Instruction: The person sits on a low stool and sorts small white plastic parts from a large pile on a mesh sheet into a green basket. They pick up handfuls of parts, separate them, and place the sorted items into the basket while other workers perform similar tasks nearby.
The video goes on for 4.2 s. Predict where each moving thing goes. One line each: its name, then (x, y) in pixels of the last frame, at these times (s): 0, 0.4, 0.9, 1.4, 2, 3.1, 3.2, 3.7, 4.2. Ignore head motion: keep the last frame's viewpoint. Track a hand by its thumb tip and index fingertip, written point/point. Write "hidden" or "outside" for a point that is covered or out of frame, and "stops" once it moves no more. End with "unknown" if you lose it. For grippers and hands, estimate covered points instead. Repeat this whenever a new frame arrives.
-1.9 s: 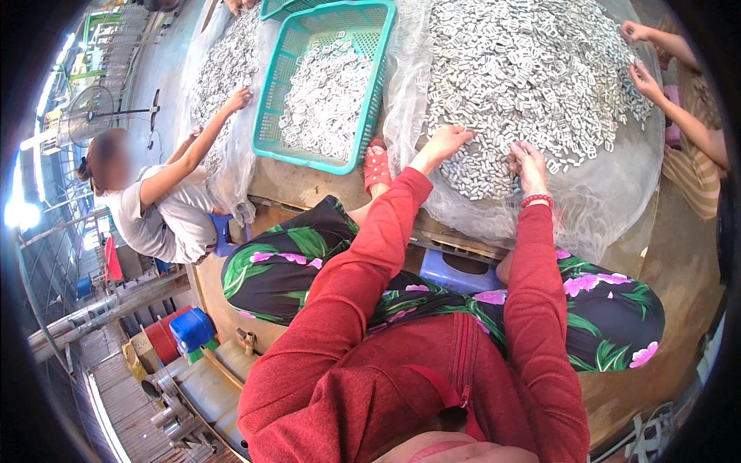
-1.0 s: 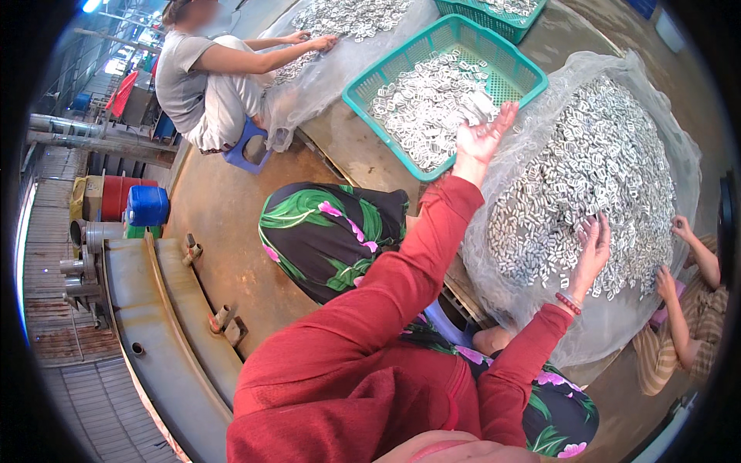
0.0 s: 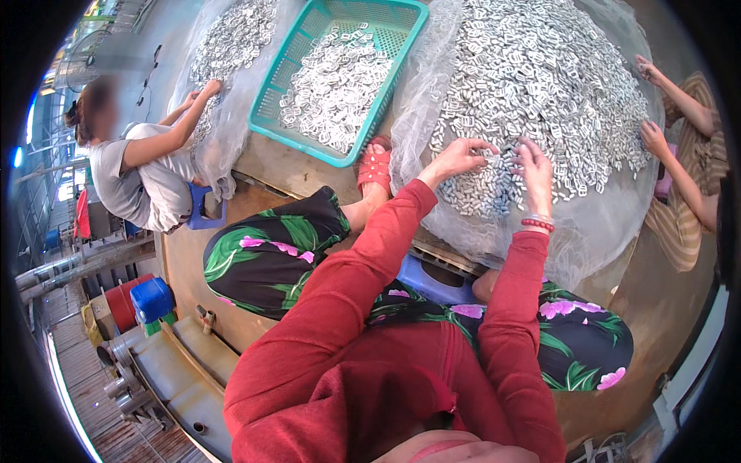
handful of white plastic parts: (491, 154) (490, 131) (485, 134) (502, 152) (508, 157) (483, 128) (483, 148) hidden hidden
left hand: (485, 164)/(494, 155) (488, 145)/(490, 128) (486, 136)/(477, 124) (495, 157)/(491, 147) (501, 157)/(504, 149) (489, 122)/(501, 122) (477, 122)/(499, 140) (367, 94)/(398, 74) (467, 133)/(466, 119)
right hand: (523, 146)/(518, 140) (507, 144)/(501, 136) (485, 144)/(483, 132) (497, 163)/(499, 141) (518, 158)/(516, 148) (535, 156)/(533, 152) (527, 147)/(523, 142) (557, 155)/(559, 143) (508, 139)/(527, 101)

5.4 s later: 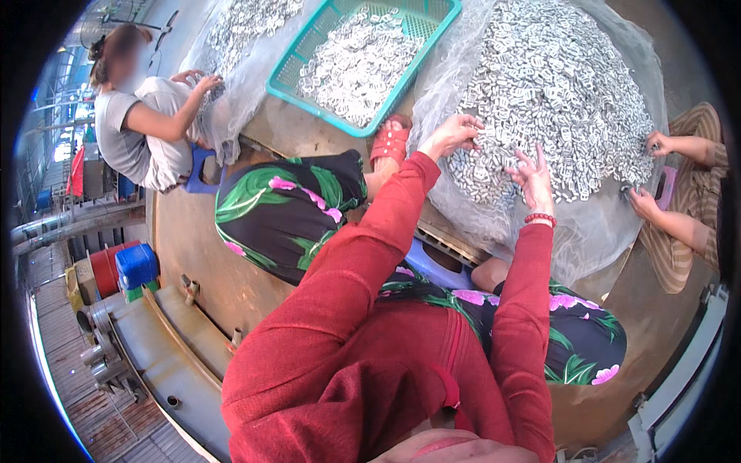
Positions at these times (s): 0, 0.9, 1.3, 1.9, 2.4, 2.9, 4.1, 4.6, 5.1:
handful of white plastic parts: (471, 134) (498, 139) (510, 141) (495, 106) (512, 137) (517, 138) (490, 126) (481, 154) (485, 158)
handful of white plastic parts: hidden (526, 180) (522, 175) (529, 161) (526, 159) (536, 158) (569, 181) (531, 175) (528, 182)
left hand: (481, 137)/(483, 129) (499, 152)/(501, 143) (515, 148)/(514, 141) (500, 88)/(507, 97) (516, 143)/(512, 134) (518, 148)/(515, 135) (501, 102)/(506, 114) (486, 164)/(483, 154) (484, 165)/(491, 151)
right hand: (521, 165)/(535, 145) (529, 167)/(534, 158) (530, 159)/(525, 154) (536, 148)/(531, 148) (526, 149)/(525, 137) (528, 153)/(531, 143) (580, 171)/(575, 161) (525, 169)/(531, 162) (533, 163)/(530, 172)

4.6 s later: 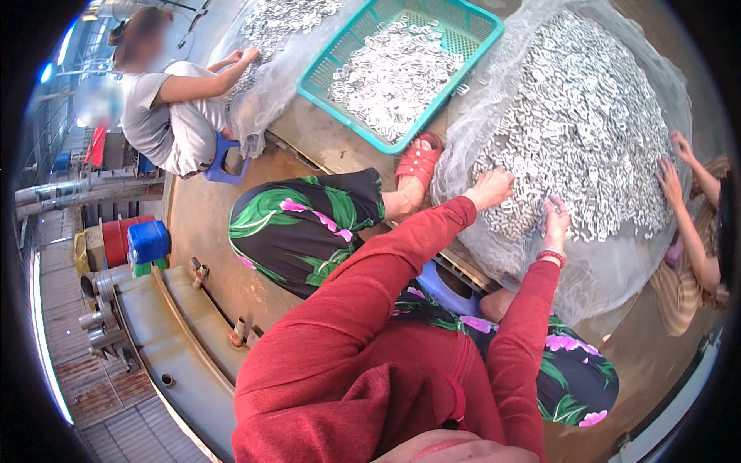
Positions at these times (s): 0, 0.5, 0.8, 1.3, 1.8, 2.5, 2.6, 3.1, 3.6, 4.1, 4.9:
handful of white plastic parts: (506, 183) (509, 187) (506, 168) (462, 112) (469, 115) (478, 120) (479, 120) (510, 155) (467, 94) hidden hidden
left hand: (510, 194)/(508, 183) (508, 194)/(516, 180) (513, 176)/(519, 163) (469, 103)/(470, 112) (469, 116)/(462, 100) (467, 118)/(462, 113) (474, 118)/(472, 118) (503, 134)/(519, 139) (454, 78)/(466, 81) (362, 45)/(359, 31) (482, 63)/(477, 61)
right hand: (548, 202)/(554, 196) (556, 197)/(552, 206) (563, 191)/(553, 188) (513, 119)/(513, 106) (471, 96)/(481, 84) (537, 131)/(529, 137) (536, 133)/(533, 144) (510, 158)/(511, 143) (575, 140)/(575, 128) (587, 175)/(589, 165) (552, 132)/(549, 117)

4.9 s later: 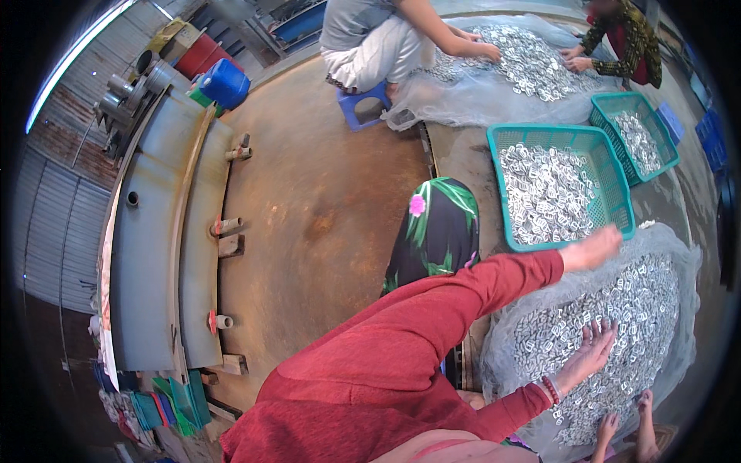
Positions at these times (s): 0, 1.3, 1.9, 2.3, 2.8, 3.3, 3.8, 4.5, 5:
handful of white plastic parts: hidden (578, 329) (573, 336) (562, 334) hidden hidden hidden hidden hidden
left hand: (611, 255)/(609, 249) (577, 325)/(578, 317) (570, 326)/(575, 333) (563, 318)/(564, 328) (561, 202)/(575, 214) (536, 325)/(541, 322) (576, 276)/(577, 275) (562, 305)/(572, 297) (560, 329)/(563, 325)
right hand: (609, 334)/(612, 322) (585, 339)/(585, 332) (576, 342)/(575, 335) (570, 343)/(574, 338) (584, 386)/(590, 383) (577, 346)/(599, 346) (598, 318)/(611, 315) (550, 329)/(570, 322) (562, 360)/(564, 357)

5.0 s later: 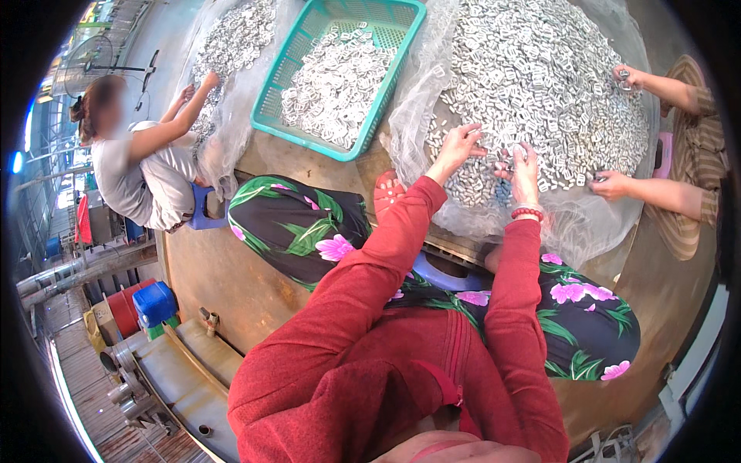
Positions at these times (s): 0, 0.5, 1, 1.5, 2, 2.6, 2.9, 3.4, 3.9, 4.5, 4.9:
handful of white plastic parts: hidden (452, 142) (467, 143) (459, 129) (453, 153) (479, 140) (478, 139) (486, 137) (492, 138) (452, 123) hidden
left hand: (478, 135)/(480, 129) (457, 131)/(459, 136) (476, 148)/(472, 141) (455, 117)/(463, 124) (461, 158)/(457, 146) (481, 150)/(473, 138) (481, 152)/(474, 134) (480, 135)/(481, 126) (482, 136)/(489, 127) (431, 103)/(449, 100) (467, 165)/(464, 148)
right hand: (516, 149)/(518, 143) (520, 153)/(528, 140) (515, 149)/(514, 140) (492, 146)/(495, 142) (500, 154)/(506, 141) (489, 141)/(485, 134) (485, 141)/(480, 134) (491, 141)/(487, 133) (499, 137)/(495, 130) (497, 123)/(501, 110) (495, 160)/(514, 127)

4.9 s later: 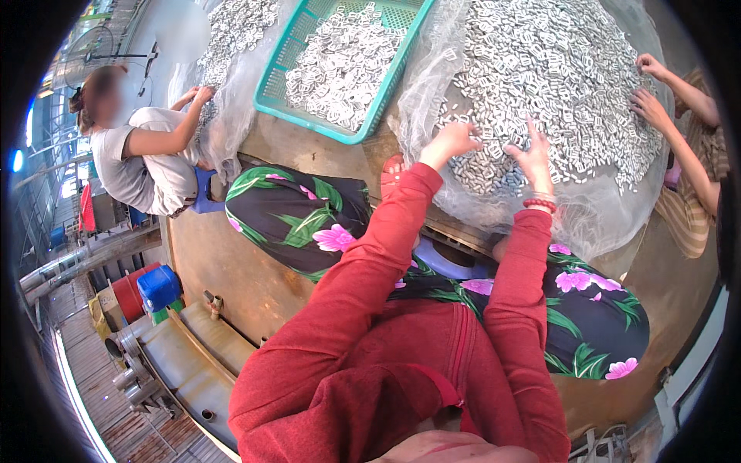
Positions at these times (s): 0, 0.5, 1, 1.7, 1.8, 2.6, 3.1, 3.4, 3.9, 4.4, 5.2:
handful of white plastic parts: hidden (472, 126) hidden hidden hidden (476, 132) (474, 132) (465, 116) (437, 73) (377, 74) hidden
handful of white plastic parts: hidden (514, 157) (528, 150) (534, 153) (541, 155) (513, 178) (533, 164) (503, 164) (538, 155) (520, 151) (471, 120)
left hand: (480, 152)/(477, 135) (484, 121)/(486, 118) (495, 140)/(479, 119) (493, 132)/(481, 125) (491, 139)/(480, 129) (486, 116)/(481, 130) (485, 136)/(476, 125) (482, 139)/(474, 119) (424, 50)/(438, 62) (367, 68)/(372, 48) (451, 91)/(446, 84)
right hand: (509, 149)/(530, 116) (511, 147)/(515, 134) (532, 151)/(534, 139) (544, 142)/(541, 124) (559, 144)/(544, 125) (512, 166)/(518, 171) (537, 154)/(536, 146) (497, 160)/(504, 161) (537, 139)/(539, 133) (525, 134)/(523, 135) (467, 100)/(463, 96)

